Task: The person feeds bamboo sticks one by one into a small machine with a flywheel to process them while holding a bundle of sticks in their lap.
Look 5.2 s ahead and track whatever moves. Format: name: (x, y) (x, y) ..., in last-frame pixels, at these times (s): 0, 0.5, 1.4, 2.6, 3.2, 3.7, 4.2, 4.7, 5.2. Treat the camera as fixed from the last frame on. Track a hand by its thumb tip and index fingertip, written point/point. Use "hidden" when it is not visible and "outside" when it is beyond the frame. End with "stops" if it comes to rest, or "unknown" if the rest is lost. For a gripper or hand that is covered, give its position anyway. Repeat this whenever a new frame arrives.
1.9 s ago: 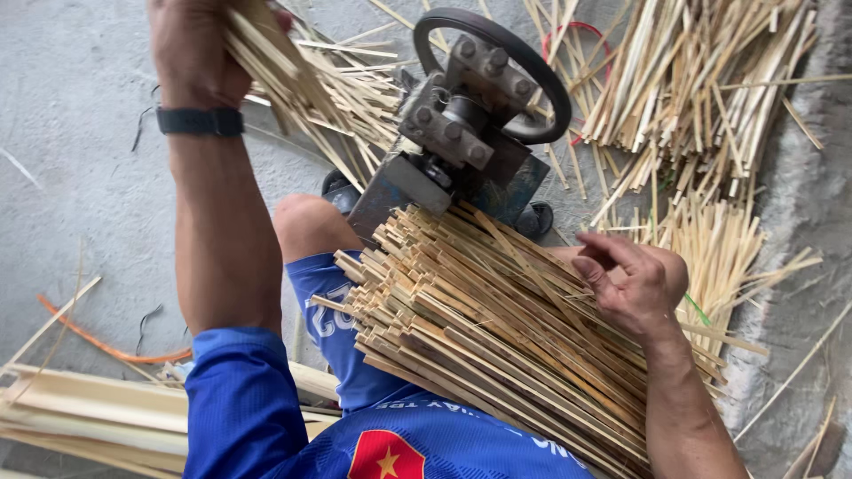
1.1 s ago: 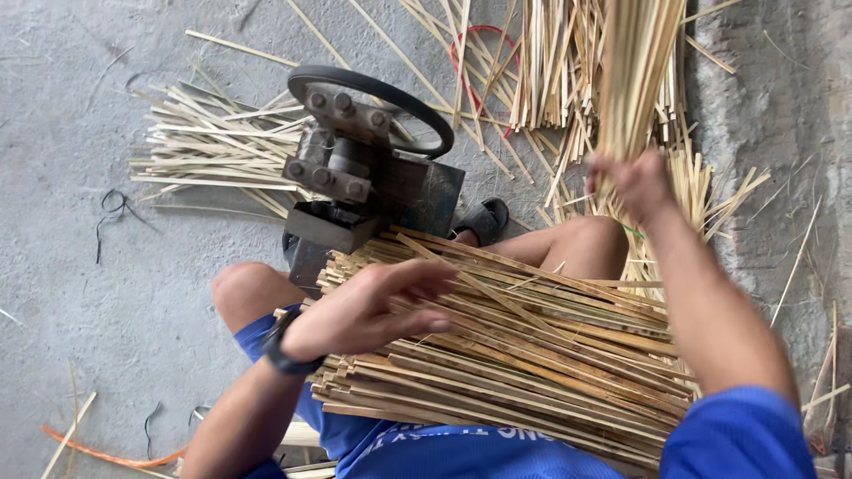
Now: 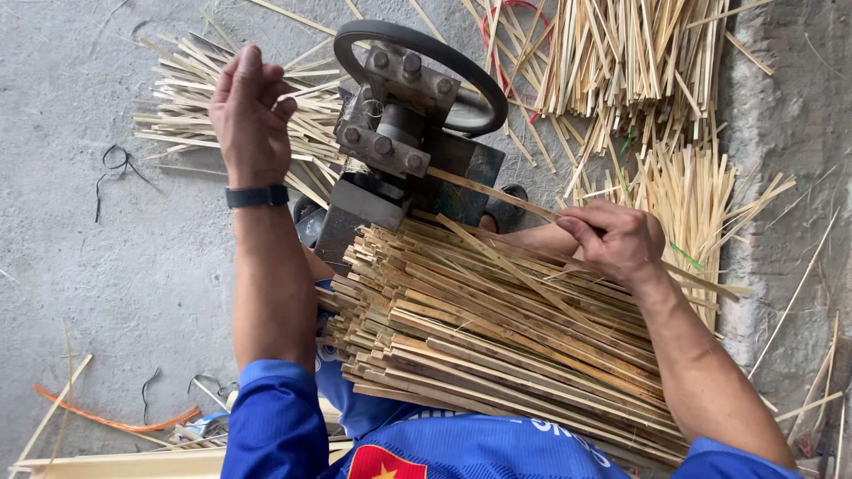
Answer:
bundle of bamboo sticks: hidden hidden (199, 80) (179, 59) (214, 76) (173, 92) (210, 91) (220, 94) (222, 85)
thin bamboo stick: (579, 226) (492, 199) hidden hidden hidden hidden hidden hidden hidden
thin bamboo stick: hidden hidden hidden (556, 223) (292, 108) hidden hidden hidden hidden
thin bamboo stick: hidden hidden hidden hidden hidden hidden (579, 228) (494, 205) (247, 90)
left hand: (246, 55)/(252, 52) (263, 74)/(269, 57) (223, 80)/(246, 81) (138, 12)/(154, 31) (242, 76)/(263, 80) (178, 92)/(211, 82) (240, 84)/(255, 86) (239, 84)/(258, 84) (239, 84)/(266, 82)
right hand: (562, 222)/(563, 218) (501, 209)/(498, 200) (479, 194)/(475, 191) (520, 219)/(520, 214) (539, 257)/(542, 250) (575, 234)/(572, 233) (552, 220)/(549, 220) (516, 211)/(516, 211) (564, 259)/(562, 253)

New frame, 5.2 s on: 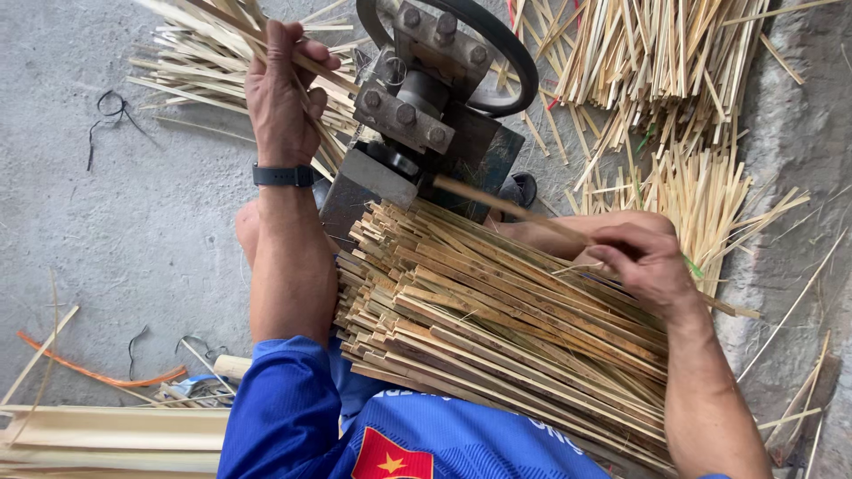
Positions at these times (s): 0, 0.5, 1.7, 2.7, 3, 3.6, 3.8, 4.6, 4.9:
bundle of bamboo sticks: (246, 33) (223, 44) (240, 49) (212, 48) (239, 48) (238, 47) (248, 41) (238, 51) (246, 42)
thin bamboo stick: (592, 245) (467, 155) hidden hidden hidden hidden hidden hidden hidden
thin bamboo stick: hidden hidden hidden (601, 235) (532, 192) (274, 49) (276, 39) hidden hidden
thin bamboo stick: hidden hidden hidden hidden hidden hidden hidden (586, 217) (524, 186)
left hand: (265, 34)/(293, 35) (231, 30)/(253, 35) (262, 36)/(273, 38) (219, 37)/(246, 39) (257, 38)/(269, 37) (254, 35)/(274, 36) (261, 27)/(281, 31) (266, 45)/(272, 45) (273, 39)/(275, 34)
right hand: (584, 254)/(582, 247) (525, 211)/(533, 183) (548, 208)/(547, 205) (600, 233)/(599, 230) (545, 199)/(543, 194) (596, 256)/(596, 241) (604, 238)/(604, 223) (575, 212)/(579, 209) (530, 197)/(536, 184)

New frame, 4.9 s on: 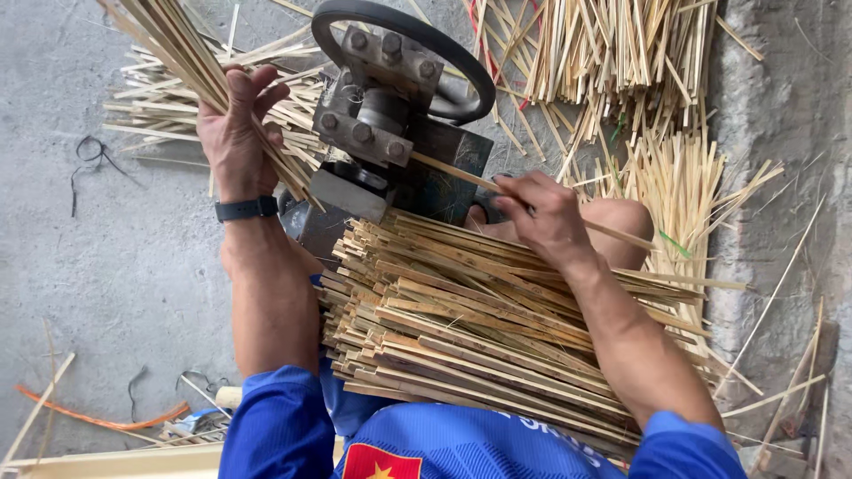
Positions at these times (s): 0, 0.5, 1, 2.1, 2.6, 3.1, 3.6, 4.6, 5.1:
bundle of bamboo sticks: (213, 87) (203, 84) (178, 93) (215, 95) (181, 101) (199, 103) (200, 101) (209, 91) (182, 103)
thin bamboo stick: (499, 190) (190, 65) hidden hidden hidden hidden hidden hidden hidden
thin bamboo stick: hidden hidden hidden hidden (577, 224) (507, 207) (213, 85) hidden hidden
thin bamboo stick: hidden hidden hidden hidden hidden hidden (564, 252) (244, 89) hidden
thin bamboo stick: hidden hidden hidden hidden hidden hidden hidden (567, 255) (574, 224)
left hand: (237, 81)/(241, 75) (211, 72)/(228, 74) (181, 85)/(202, 70) (224, 76)/(237, 74) (185, 88)/(206, 85) (225, 92)/(222, 76) (214, 84)/(227, 72) (226, 75)/(233, 64) (180, 82)/(202, 94)
right hand: (507, 201)/(511, 188) (555, 255)/(549, 246) (569, 233)/(570, 224) (552, 261)/(551, 251) (572, 229)/(574, 221) (520, 225)/(518, 217) (566, 261)/(561, 252) (549, 253)/(545, 242) (558, 217)/(555, 214)

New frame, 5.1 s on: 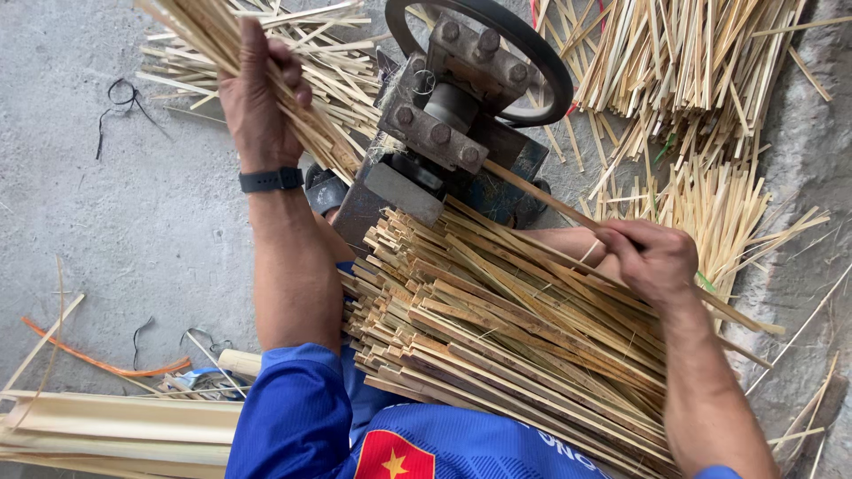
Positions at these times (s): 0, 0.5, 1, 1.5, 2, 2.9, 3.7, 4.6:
bundle of bamboo sticks: (237, 53) (274, 46) (274, 48) (280, 46) (237, 52) (274, 50) (269, 48) (261, 50)
thin bamboo stick: (615, 239) (570, 218) hidden hidden hidden hidden hidden hidden
thin bamboo stick: hidden hidden (632, 238) (398, 109) hidden hidden hidden hidden
thin bamboo stick: hidden hidden hidden hidden (622, 260) (304, 48) hidden hidden
thin bamboo stick: hidden hidden hidden hidden hidden (603, 261) (454, 145) hidden
left hand: (240, 30)/(258, 46) (308, 41)/(295, 19) (299, 42)/(292, 20) (301, 34)/(300, 18) (241, 28)/(259, 28) (298, 37)/(298, 21) (308, 41)/(291, 18) (296, 38)/(291, 24)
right hand: (600, 230)/(597, 226) (580, 223)/(578, 220) (609, 224)/(608, 221) (556, 261)/(556, 256) (615, 267)/(610, 261) (591, 258)/(589, 252) (559, 235)/(564, 221) (561, 233)/(574, 226)

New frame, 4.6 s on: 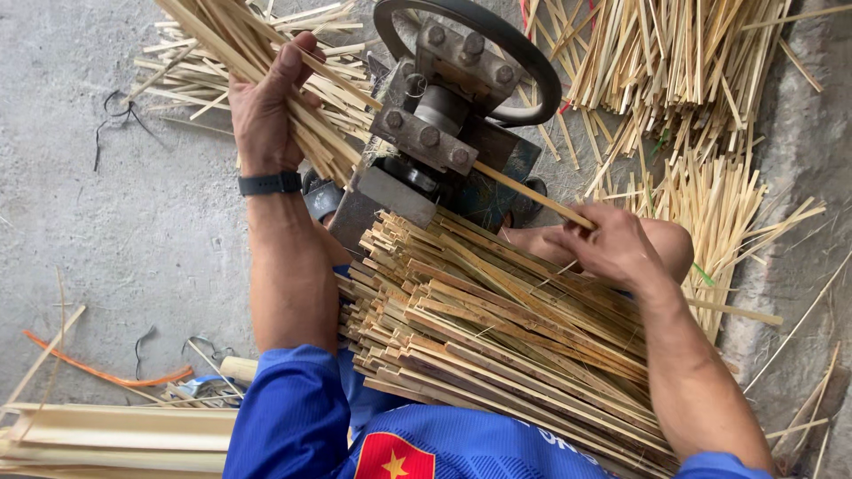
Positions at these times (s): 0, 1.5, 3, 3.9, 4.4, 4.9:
bundle of bamboo sticks: (253, 60) (226, 59) (258, 68) (227, 62) (245, 48) (188, 51)
thin bamboo stick: hidden hidden hidden (560, 203) (347, 84) hidden
thin bamboo stick: hidden hidden hidden hidden (599, 280) (635, 231)
left hand: (288, 47)/(283, 33) (240, 46)/(249, 47) (301, 53)/(299, 39) (236, 42)/(254, 48) (279, 38)/(280, 26) (221, 34)/(238, 36)
right hand: (557, 233)/(569, 225) (577, 213)/(572, 207) (558, 218)/(578, 196) (565, 199)/(558, 200) (575, 282)/(569, 267) (615, 234)/(616, 223)

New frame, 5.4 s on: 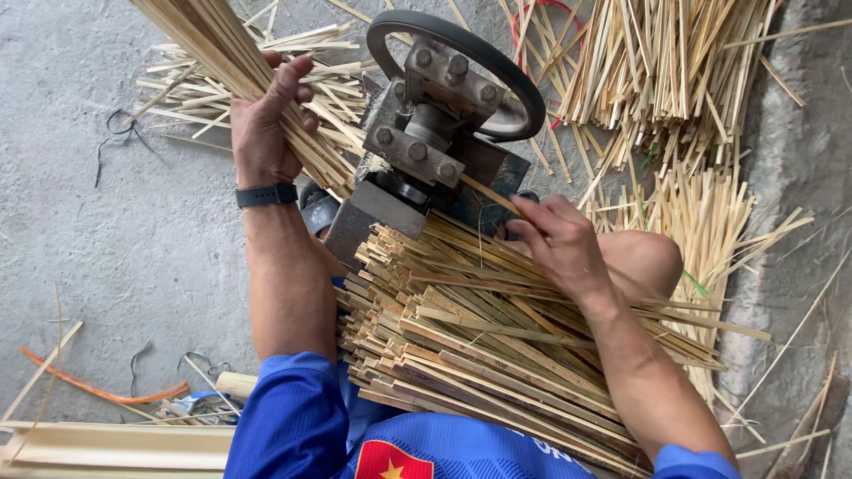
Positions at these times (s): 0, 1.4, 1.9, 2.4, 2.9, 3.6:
bundle of bamboo sticks: (246, 77) (260, 79) (230, 48) (231, 63) (221, 46) (188, 67)
thin bamboo stick: hidden (536, 218) (202, 33) hidden hidden hidden
thin bamboo stick: hidden hidden (624, 263) (607, 247) (364, 124) hidden
left hand: (278, 66)/(277, 54) (291, 67)/(287, 53) (273, 62)/(281, 54) (268, 64)/(264, 52) (291, 67)/(284, 51) (217, 56)/(226, 45)
right hand: (524, 229)/(525, 210) (545, 237)/(542, 218) (612, 268)/(611, 260) (581, 234)/(578, 228) (625, 184)/(659, 133) (580, 280)/(577, 274)

